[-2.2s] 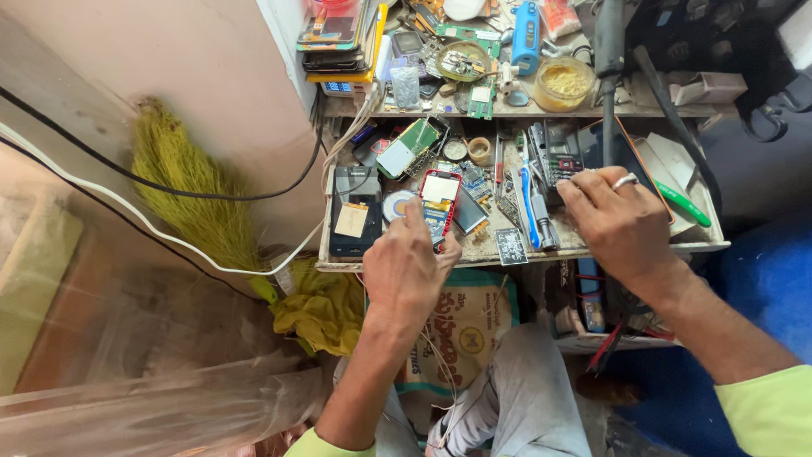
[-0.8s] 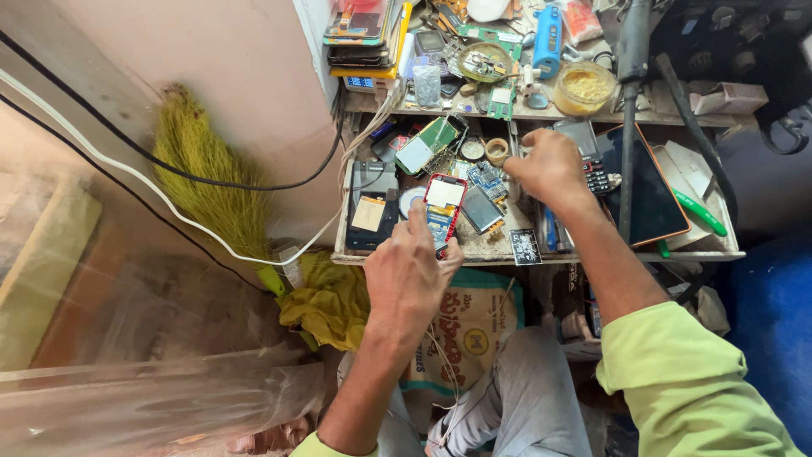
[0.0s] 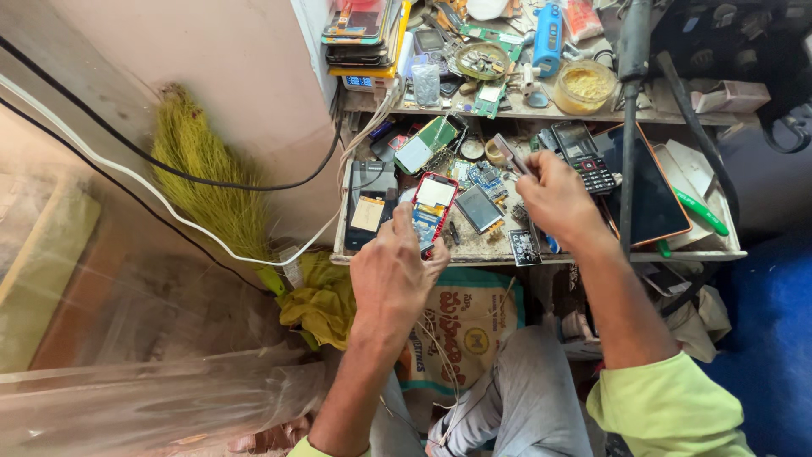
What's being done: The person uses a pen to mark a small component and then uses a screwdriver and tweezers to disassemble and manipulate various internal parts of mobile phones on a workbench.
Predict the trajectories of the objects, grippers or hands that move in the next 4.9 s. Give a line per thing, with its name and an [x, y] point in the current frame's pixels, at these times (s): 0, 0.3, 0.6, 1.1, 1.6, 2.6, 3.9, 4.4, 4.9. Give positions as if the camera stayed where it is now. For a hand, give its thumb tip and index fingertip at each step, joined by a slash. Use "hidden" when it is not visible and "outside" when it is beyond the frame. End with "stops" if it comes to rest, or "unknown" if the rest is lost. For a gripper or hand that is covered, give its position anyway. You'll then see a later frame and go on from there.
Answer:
red opened phone with exposed circuit board: [431, 209] [430, 207] [436, 203] [495, 176] [482, 173] stops
flat silver metal tool: [515, 159] [499, 184] [515, 156] [544, 132] [531, 225] [500, 197] [500, 251] [497, 251] [490, 254]
small dark phone battery: hidden hidden hidden hidden [434, 206] [432, 242] [456, 233] stops
small silver-backed phone display: [478, 208] [478, 203] [496, 187] [537, 159] stops
left hand: [439, 239]/[403, 212] [438, 236]/[401, 207] [437, 236]/[404, 203] [474, 205]/[464, 171] [450, 207]/[432, 197] [438, 252]/[443, 235] [455, 250]/[455, 226] stops
right hand: [520, 177]/[523, 169] [473, 218]/[507, 203] [499, 185]/[511, 187] [540, 147]/[561, 141] [521, 253]/[533, 224] [503, 207]/[511, 200] [488, 269]/[485, 248] [484, 268]/[481, 247] [478, 268]/[478, 248]

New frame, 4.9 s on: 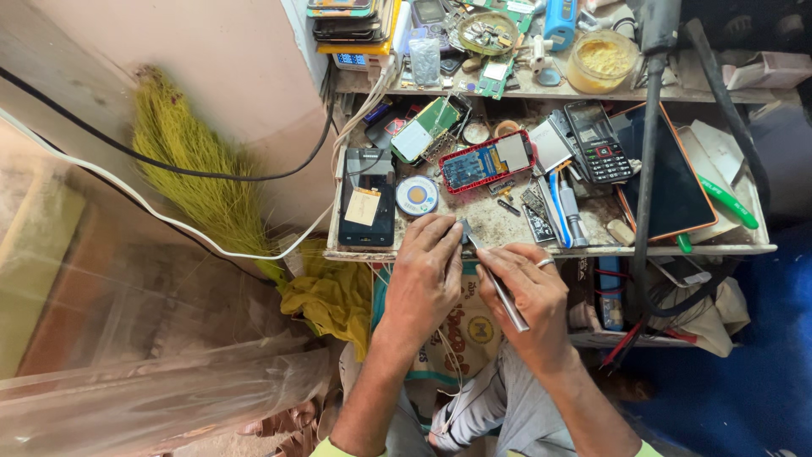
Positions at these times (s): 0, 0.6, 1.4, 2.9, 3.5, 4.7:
flat silver metal tool: [499, 282] [535, 280] [554, 280] [505, 250] [507, 249] [507, 242]
right hand: [484, 271]/[484, 250] [509, 255]/[512, 244] [531, 272]/[523, 253] [514, 263]/[494, 239] [517, 268]/[496, 241] [529, 260]/[499, 233]

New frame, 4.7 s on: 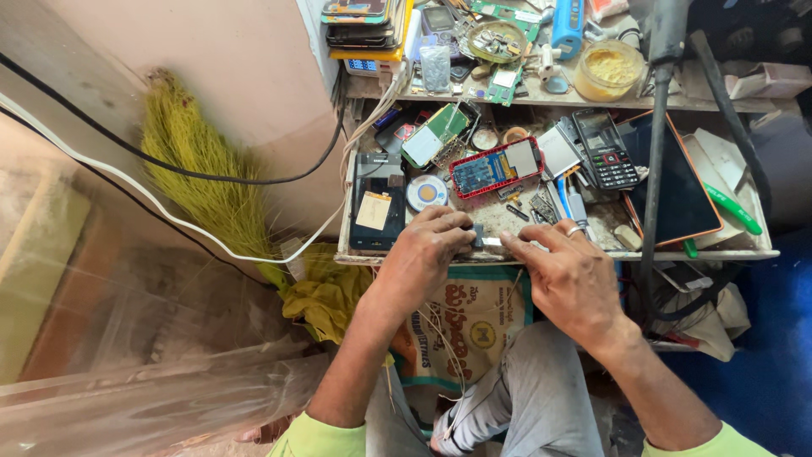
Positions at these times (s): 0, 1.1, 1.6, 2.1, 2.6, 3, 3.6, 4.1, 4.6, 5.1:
left hand: [456, 251]/[473, 233] [464, 244]/[474, 220] [401, 217]/[414, 185] [454, 244]/[464, 203] [469, 247]/[474, 218] [468, 246]/[478, 223] stops

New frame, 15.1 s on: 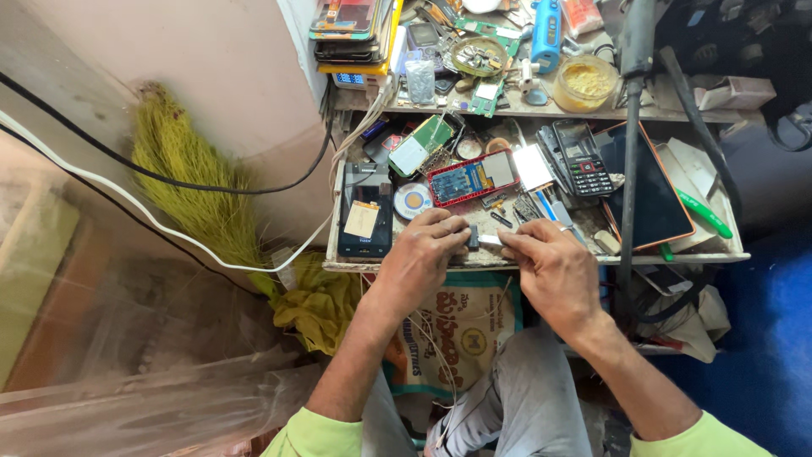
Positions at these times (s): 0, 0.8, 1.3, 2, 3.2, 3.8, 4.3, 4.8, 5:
flat silver metal tool: [502, 242] [500, 239] [501, 238] [501, 237] [500, 235] [500, 237] [499, 237] [512, 224] [523, 226]
right hand: [510, 248]/[500, 231] [505, 245]/[499, 229] [507, 244]/[501, 230] [505, 243]/[501, 228] [506, 243]/[500, 229] [507, 244]/[501, 227] [506, 244]/[500, 227] [518, 234]/[518, 217] [529, 236]/[529, 218]

